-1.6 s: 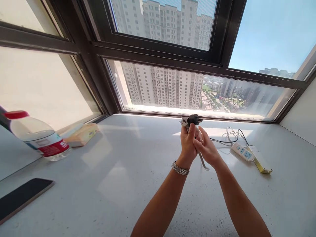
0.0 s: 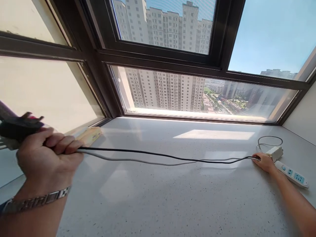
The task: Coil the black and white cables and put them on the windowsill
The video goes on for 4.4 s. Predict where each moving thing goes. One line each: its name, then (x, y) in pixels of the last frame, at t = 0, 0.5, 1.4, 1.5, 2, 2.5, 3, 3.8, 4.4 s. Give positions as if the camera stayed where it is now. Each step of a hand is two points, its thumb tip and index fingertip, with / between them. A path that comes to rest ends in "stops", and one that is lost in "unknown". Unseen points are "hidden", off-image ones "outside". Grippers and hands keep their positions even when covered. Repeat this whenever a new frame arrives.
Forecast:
black cable with cream power strip: (160, 155) (203, 168) (156, 152) (162, 155) (205, 205) (196, 215) (179, 185) (129, 200) (146, 182)
white cable with white power strip: (160, 164) (196, 171) (158, 159) (159, 164) (207, 195) (200, 224) (179, 204) (128, 209) (138, 182)
right hand: (252, 159)/(251, 158) (172, 168)/(172, 166) (211, 160)/(219, 160) (216, 153)/(224, 157) (218, 146)/(234, 156) (205, 140)/(213, 157) (198, 145)/(207, 159) (201, 165)/(211, 163) (201, 155)/(213, 158)

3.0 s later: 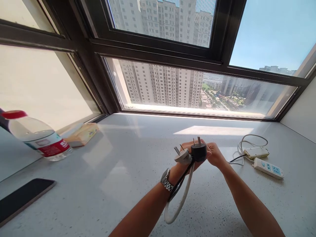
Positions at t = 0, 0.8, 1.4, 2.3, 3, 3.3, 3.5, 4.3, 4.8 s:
black cable with cream power strip: (183, 179) (132, 194) (149, 176) (185, 162) (200, 193) (202, 193) (196, 181) (199, 167) (197, 164)
white cable with white power strip: (184, 196) (135, 203) (143, 176) (191, 166) (205, 203) (206, 206) (198, 194) (194, 175) (193, 170)
left hand: (213, 155)/(205, 159) (141, 120)/(147, 144) (39, 105)/(100, 146) (176, 128)/(173, 131) (210, 157)/(204, 159) (212, 163)/(209, 162) (209, 154)/(206, 158) (190, 141)/(192, 141) (200, 142)/(194, 142)
right hand: (200, 140)/(209, 153) (203, 159)/(212, 158) (203, 150)/(214, 152) (206, 171)/(216, 174) (225, 144)/(215, 144) (239, 138)/(211, 136) (236, 145)/(203, 132) (196, 162)/(196, 153) (204, 140)/(207, 145)

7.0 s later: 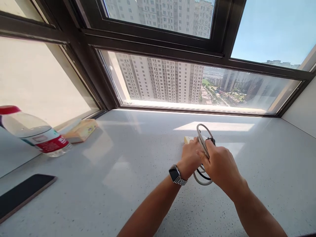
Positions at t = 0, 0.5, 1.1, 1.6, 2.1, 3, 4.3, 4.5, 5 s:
black cable with cream power strip: (205, 158) (197, 145) (206, 143) (206, 139) (205, 143) (202, 142) (194, 148) stops
white cable with white power strip: (204, 157) (200, 145) (208, 147) (208, 145) (206, 153) (206, 151) (199, 154) (199, 154) (205, 154)
left hand: (203, 147)/(203, 148) (199, 144)/(197, 147) (206, 141)/(206, 138) (207, 137)/(200, 139) (209, 139)/(201, 121) (203, 133)/(193, 115) (186, 132)/(183, 131) (186, 130)/(182, 122) (211, 170)/(206, 145)
right hand: (201, 151)/(204, 154) (187, 155)/(198, 163) (209, 142)/(216, 154) (211, 138)/(214, 149) (212, 135)/(211, 143) (207, 142)/(204, 133) (198, 142)/(200, 148) (198, 144)/(199, 148) (206, 145)/(203, 142)

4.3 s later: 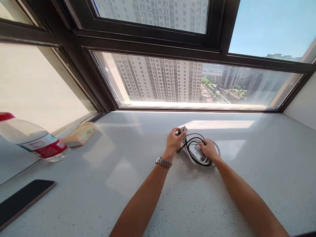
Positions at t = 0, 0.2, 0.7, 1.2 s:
black cable with cream power strip: (194, 147) (193, 148) (193, 147) (163, 132)
white cable with white power strip: (199, 153) (199, 153) (205, 153) (175, 132)
left hand: (185, 132)/(182, 130) (184, 130)/(180, 122) (212, 169)/(206, 144) (180, 141)/(174, 126)
right hand: (198, 141)/(200, 147) (198, 143)/(199, 146) (206, 144)/(203, 141) (228, 136)/(227, 141)

